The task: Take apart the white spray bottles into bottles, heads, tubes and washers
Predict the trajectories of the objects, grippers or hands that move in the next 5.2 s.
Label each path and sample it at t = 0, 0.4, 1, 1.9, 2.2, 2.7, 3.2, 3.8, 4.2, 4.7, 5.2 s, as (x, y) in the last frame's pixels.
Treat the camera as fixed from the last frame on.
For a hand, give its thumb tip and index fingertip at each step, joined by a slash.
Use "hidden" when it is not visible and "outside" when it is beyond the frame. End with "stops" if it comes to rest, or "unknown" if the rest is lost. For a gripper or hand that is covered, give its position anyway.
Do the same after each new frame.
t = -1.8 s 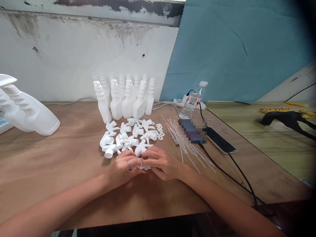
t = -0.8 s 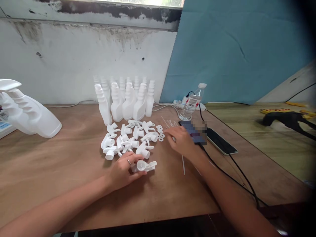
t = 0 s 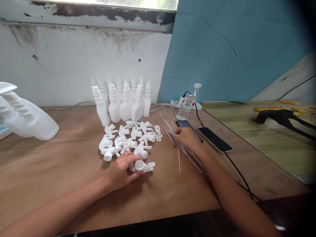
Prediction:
white plastic bottle: (102, 110) (102, 110) (102, 110) (102, 110) (102, 110) (102, 110) (102, 110) (99, 108) (95, 108) (105, 113) (115, 137)
white trigger spray head: (142, 167) (142, 166) (142, 166) (139, 168) (136, 168) (140, 168) (140, 166) (157, 138) (170, 128) (171, 126) (166, 129)
thin translucent dip tube: (182, 145) (170, 103) (159, 129) (132, 170) (140, 195) (122, 150) (119, 142) (141, 109) (145, 114) (142, 121) hidden
left hand: (142, 170)/(143, 160) (142, 171)/(143, 160) (142, 170)/(143, 159) (144, 172)/(142, 167) (144, 172)/(143, 165) (114, 138)/(112, 132) (104, 120)/(94, 109) (101, 119)/(96, 114) (91, 117)/(86, 109) (93, 122)/(95, 113) (97, 151)/(101, 139)
right hand: (174, 133)/(176, 136) (164, 135)/(159, 132) (144, 158)/(143, 158) (142, 162)/(144, 167) (142, 162)/(144, 168) (142, 167)/(139, 167) (141, 173)/(138, 164) (156, 139)/(153, 133) (169, 130)/(164, 123) (170, 130)/(163, 123) (168, 131)/(157, 129)

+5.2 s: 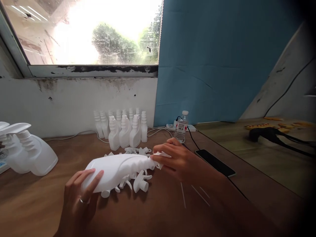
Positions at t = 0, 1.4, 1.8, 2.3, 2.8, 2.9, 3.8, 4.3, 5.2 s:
white plastic bottle: (115, 170) hidden hidden hidden hidden hidden (52, 163) (47, 159) (40, 153)
white trigger spray head: (160, 159) (131, 157) (129, 157) (127, 157) (130, 161) (129, 163) (41, 138) (21, 132) (16, 129)
left hand: (96, 185)/(101, 172) (127, 152)/(127, 154) (123, 154)/(118, 162) (123, 155)/(117, 166) (125, 160)/(129, 153) (119, 165)/(119, 145) unknown
right hand: (162, 161)/(152, 160) (137, 168)/(135, 139) (131, 176)/(126, 159) (132, 175)/(125, 161) (130, 184)/(130, 170) (131, 190)/(129, 181) (144, 183)/(136, 161) (161, 158)/(156, 152) (159, 160)/(155, 156)

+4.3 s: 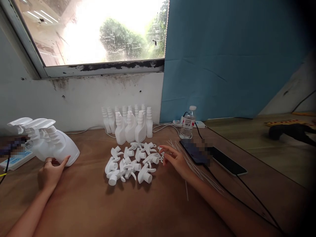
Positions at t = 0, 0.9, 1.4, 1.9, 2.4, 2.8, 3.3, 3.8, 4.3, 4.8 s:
white plastic bottle: (63, 149) (57, 144) (61, 146) stops
white trigger spray head: (111, 167) (111, 167) (111, 167) (111, 167) (111, 165) (148, 190) (144, 190) (144, 190) (147, 193) (147, 192)
small white washer: hidden (162, 160) (162, 160) (162, 160) (165, 157) (152, 168) (144, 187) hidden hidden hidden
left hand: (67, 159)/(59, 164) (64, 153)/(51, 157) (92, 160)/(91, 159) (111, 168)/(115, 163) (111, 169)/(110, 160) (143, 197)/(149, 184) (141, 197)/(143, 189) (142, 198)/(147, 196) (142, 203)/(146, 203) (141, 198)/(145, 200)
right hand: (164, 153)/(160, 147) (163, 154)/(159, 151) (164, 159)/(161, 159) (162, 162)/(161, 162) (168, 157)/(161, 154) (158, 168)/(153, 168) (153, 191)/(145, 192) (150, 193)/(143, 196) (152, 194)/(147, 203) (173, 153)/(169, 154)

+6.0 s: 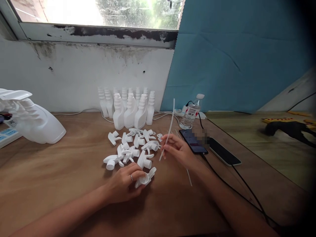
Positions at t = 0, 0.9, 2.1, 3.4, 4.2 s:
white trigger spray head: (146, 178) (146, 177) (145, 178) (145, 177) (154, 165)
thin translucent dip tube: (169, 130) (166, 146) (159, 144) (161, 150) (164, 125)
left hand: (141, 184)/(147, 177) (142, 185)/(147, 174) (142, 185)/(147, 174) (141, 182)/(144, 172) (118, 123)/(115, 119)
right hand: (165, 145)/(164, 140) (153, 169)/(149, 171) (148, 171)/(147, 173) (147, 175)/(147, 178) (153, 168)/(150, 155)

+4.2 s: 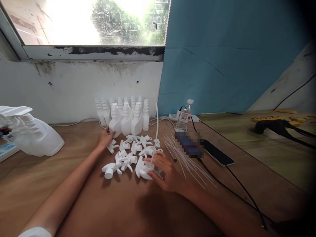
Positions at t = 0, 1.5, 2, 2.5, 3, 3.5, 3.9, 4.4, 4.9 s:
white plastic bottle: (115, 123) (99, 135) (113, 140) (127, 149) (143, 173) (141, 167) (139, 170) (134, 174) (132, 178)
white trigger spray head: (150, 170) (162, 162) (163, 144) (165, 130) (160, 127) (154, 124) (144, 128) (136, 133) (137, 140)
thin translucent dip tube: (157, 132) (136, 143) (148, 140) hidden hidden hidden hidden hidden hidden
left hand: (115, 132)/(112, 128) (90, 144)/(90, 134) (101, 149)/(104, 139) (116, 162)/(116, 149) (132, 181)/(135, 169) (133, 178)/(135, 168) (137, 183)/(135, 175) (122, 142)/(128, 126) (135, 141)/(133, 138)
right hand: (149, 173)/(145, 161) (159, 163)/(150, 148) (162, 146)/(163, 132) (168, 135)/(149, 133) (150, 135)/(136, 107) (177, 121)/(175, 125) (145, 138)/(147, 128) (141, 145)/(136, 136) (140, 157)/(131, 164)

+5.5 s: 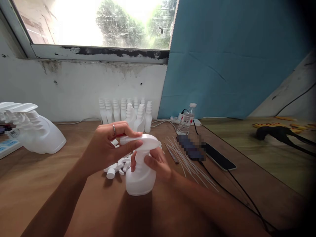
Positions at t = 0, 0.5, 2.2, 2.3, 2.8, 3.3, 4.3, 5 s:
white plastic bottle: (140, 176) (141, 177) (64, 160) (65, 150) (69, 138) (73, 138) stops
white trigger spray head: (143, 142) (142, 143) (33, 132) (38, 122) (51, 111) stops
white trigger spray head: (111, 172) (111, 172) (111, 172) (111, 172) (111, 172) (112, 171) (146, 178) (144, 178)
small white washer: hidden hidden (163, 153) (163, 153) (163, 153) (164, 153) (145, 177) hidden
left hand: (140, 142)/(138, 141) (137, 144)/(134, 144) (62, 173)/(51, 175) (66, 161)/(53, 166) (72, 152)/(60, 162) (110, 179)/(115, 165) (146, 188)/(148, 178) (144, 187)/(146, 174)
right hand: (141, 158)/(135, 156) (139, 157)/(133, 156) (162, 146)/(159, 142) (164, 146)/(161, 145) (164, 154)/(160, 153) (163, 154)/(161, 153) (149, 182)/(144, 176) (148, 182)/(149, 182)

